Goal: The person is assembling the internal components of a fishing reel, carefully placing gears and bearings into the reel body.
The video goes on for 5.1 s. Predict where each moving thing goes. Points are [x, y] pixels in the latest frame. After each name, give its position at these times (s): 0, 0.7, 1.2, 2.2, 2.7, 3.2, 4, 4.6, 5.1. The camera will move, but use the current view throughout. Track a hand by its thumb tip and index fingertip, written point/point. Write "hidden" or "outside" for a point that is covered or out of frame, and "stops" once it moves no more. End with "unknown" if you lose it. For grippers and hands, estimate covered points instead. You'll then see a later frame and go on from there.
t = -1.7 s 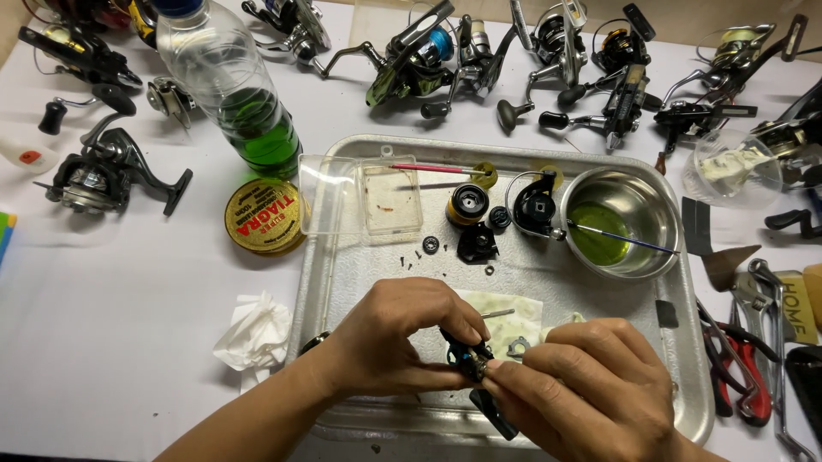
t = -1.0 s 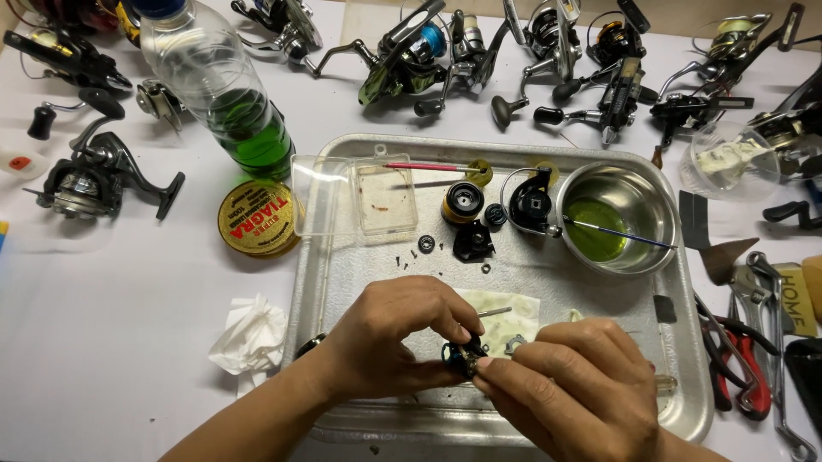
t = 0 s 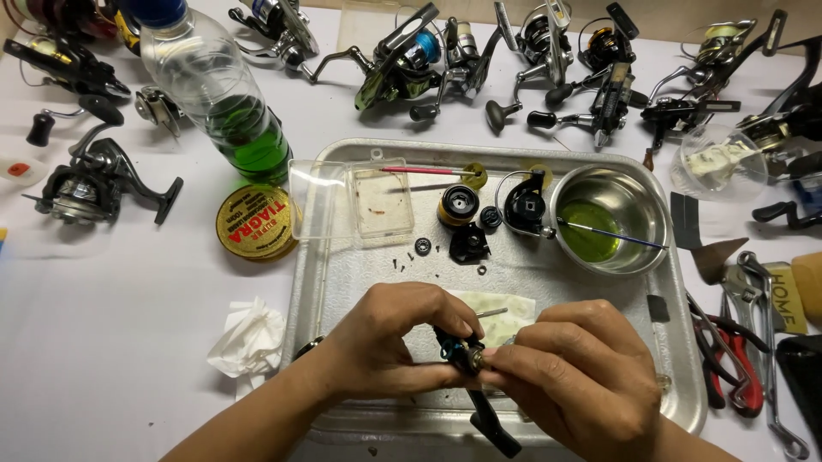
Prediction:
black reel body: [459, 350] [456, 350] [458, 351] [465, 373] [465, 368] [460, 367] [466, 357] [468, 360] [469, 381]
brass pinion gear with bearing: [474, 361] [472, 358] [475, 361] [525, 373] [487, 376] [475, 375] [514, 336] [500, 291] [496, 285]
blue plastic ring clip: [453, 350] [451, 350] [449, 345] [454, 365] [456, 361] [455, 361] [454, 351] [451, 349] [451, 372]
left hand: [475, 379]/[461, 339] [477, 382]/[467, 340] [486, 381]/[490, 345] [474, 411]/[479, 359] [475, 404]/[466, 350] [464, 390]/[466, 348] [478, 395]/[478, 342] [478, 396]/[473, 345] [472, 413]/[483, 368]
right hand: [488, 371]/[494, 352] [485, 372]/[491, 353] [487, 371]/[490, 351] [541, 378]/[544, 360] [494, 389]/[504, 372] [480, 392]/[487, 371] [519, 333]/[523, 328] [504, 293]/[503, 287] [502, 291]/[503, 281]

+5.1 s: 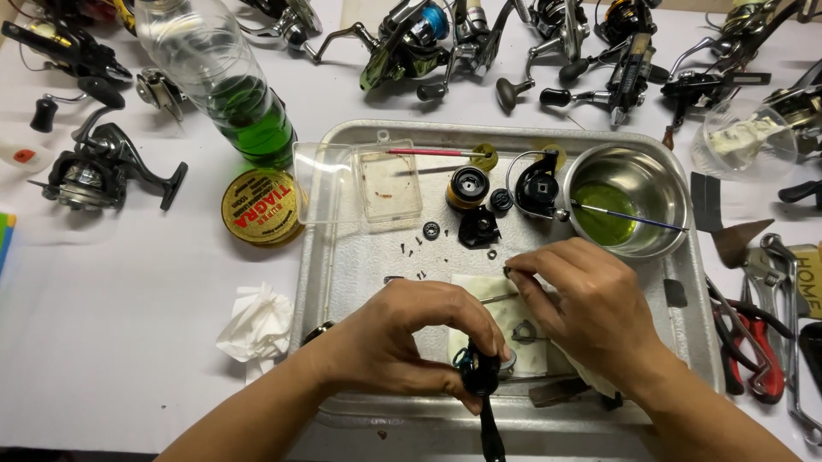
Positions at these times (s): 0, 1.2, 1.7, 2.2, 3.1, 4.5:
black reel body: [479, 368] [479, 346] [481, 344] [481, 341] [477, 329] [490, 321]
brass pinion gear with bearing: [507, 271] [516, 271] [566, 339] [537, 354] [544, 368] [528, 396]
blue plastic ring clip: [461, 359] [463, 336] [466, 336] [465, 335] [459, 322] [470, 313]
left hand: [482, 401]/[494, 355] [486, 389]/[486, 325] [490, 377]/[488, 327] [490, 378]/[480, 322] [487, 363]/[486, 309] [477, 329]/[466, 305]
right hand: [513, 276]/[514, 266] [520, 281]/[521, 270] [575, 354]/[579, 332] [539, 360]/[550, 345] [562, 363]/[549, 354] [542, 393]/[532, 383]

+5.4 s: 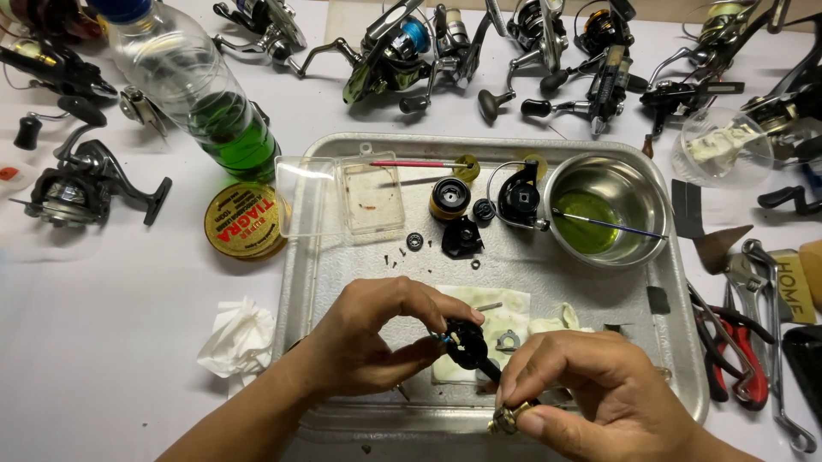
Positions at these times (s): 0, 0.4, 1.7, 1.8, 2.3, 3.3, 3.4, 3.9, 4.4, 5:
black reel body: [465, 344] [468, 349] [470, 355] [469, 355] [470, 355] [468, 361] [468, 362] [470, 362] [474, 371] [476, 380]
brass pinion gear with bearing: [506, 418] [509, 374] [482, 366] [481, 366] [480, 365] [473, 365] [473, 365] [473, 367] [478, 375] [479, 384]
blue plastic ring clip: [444, 339] [447, 343] [453, 355] [453, 355] [455, 357] [456, 362] [456, 362] [458, 364] [460, 371] [463, 380]
left hand: [449, 342]/[437, 331] [453, 349]/[442, 337] [455, 355]/[449, 346] [456, 355]/[450, 346] [454, 353]/[448, 349] [455, 357]/[447, 360] [456, 357]/[449, 360] [457, 358]/[445, 363] [459, 367]/[452, 366] [462, 372]/[458, 371]
right hand: [523, 417]/[511, 402] [523, 387]/[524, 367] [473, 378]/[496, 367] [472, 378]/[494, 367] [470, 377]/[492, 366] [491, 380]/[491, 365] [495, 380]/[490, 368] [494, 388]/[487, 370] [500, 392]/[493, 379] [497, 388]/[492, 395]

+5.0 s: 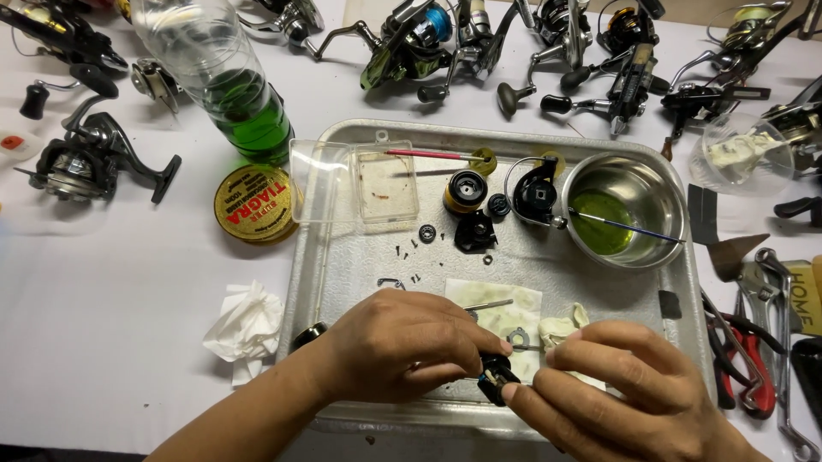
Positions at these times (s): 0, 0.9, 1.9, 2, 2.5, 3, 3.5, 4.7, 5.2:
black reel body: [496, 379] [495, 357] [496, 360] [498, 361] [498, 361] [502, 362] [502, 362] [481, 351] [481, 339]
brass pinion gear with bearing: [498, 382] [501, 362] [503, 366] [504, 367] [509, 366] [513, 370] [510, 363] [498, 360] [499, 347]
blue plastic ring clip: [482, 377] hidden [482, 362] [481, 362] [483, 358] [485, 359] [487, 359] hidden hidden
left hand: [481, 369]/[476, 368] [477, 348]/[470, 351] [477, 350]/[471, 355] [477, 348]/[473, 354] [478, 357]/[476, 353] [478, 356]/[477, 353] [481, 357]/[479, 353] [489, 389]/[493, 329] [485, 373]/[486, 321]
right hand: [517, 388]/[511, 394] [525, 385]/[518, 359] [534, 390]/[520, 364] [539, 386]/[520, 363] [523, 374]/[525, 356] [529, 376]/[529, 361] [525, 371]/[526, 353] [476, 384]/[509, 365] [480, 374]/[506, 361]

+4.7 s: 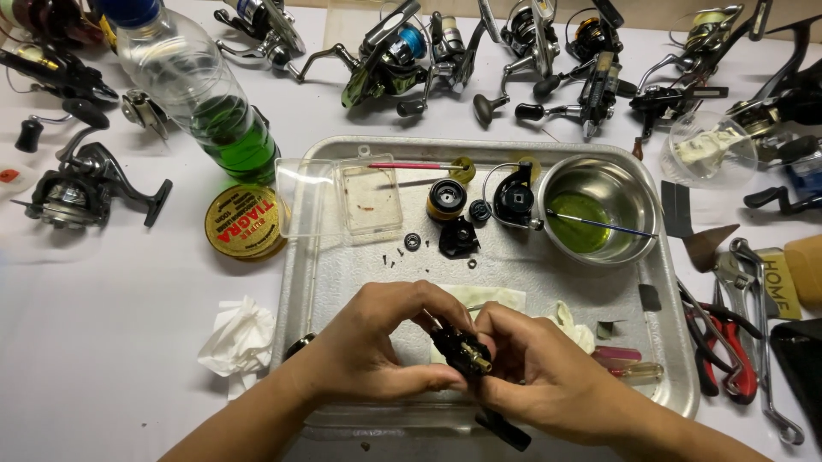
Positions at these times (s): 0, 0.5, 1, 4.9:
black reel body: [460, 350] [460, 339] [461, 341] [476, 333]
brass pinion gear with bearing: [477, 358] [478, 345] [478, 347] [491, 333]
right hand: [459, 383]/[490, 363] [464, 374]/[487, 360] [463, 377]/[488, 361] [479, 365]/[506, 346]

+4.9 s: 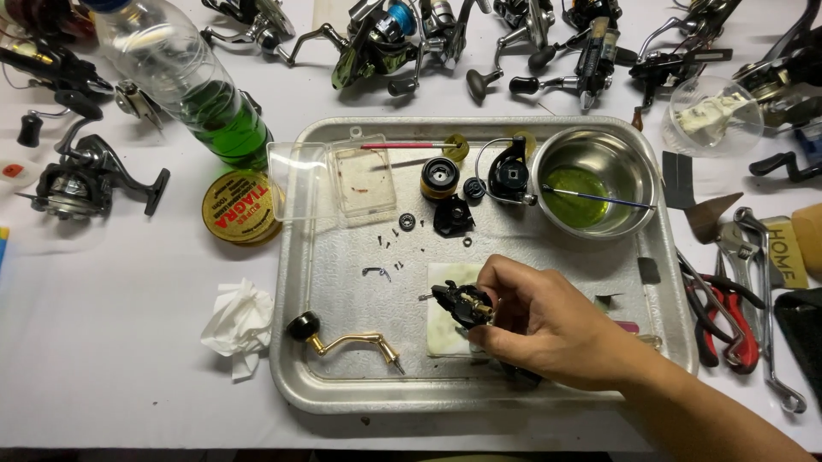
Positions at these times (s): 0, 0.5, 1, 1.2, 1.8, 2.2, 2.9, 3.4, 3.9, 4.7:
black reel body: [464, 305] [459, 305] [460, 303] [479, 286] [489, 271] [460, 268] [434, 251] [436, 255] [441, 258] [428, 241]
brass pinion gear with bearing: [478, 305] [472, 308] [470, 307] [492, 290] [503, 277] [481, 273] [439, 254] [441, 259] [446, 263] [431, 244]
right hand: [467, 336]/[493, 317] [462, 336]/[491, 317] [465, 332]/[492, 315] [483, 318]/[512, 302] [487, 305]/[511, 292] [471, 305]/[482, 290] [487, 279]/[482, 276] [503, 268]/[493, 268] [488, 266]/[481, 258] [458, 332]/[449, 325]

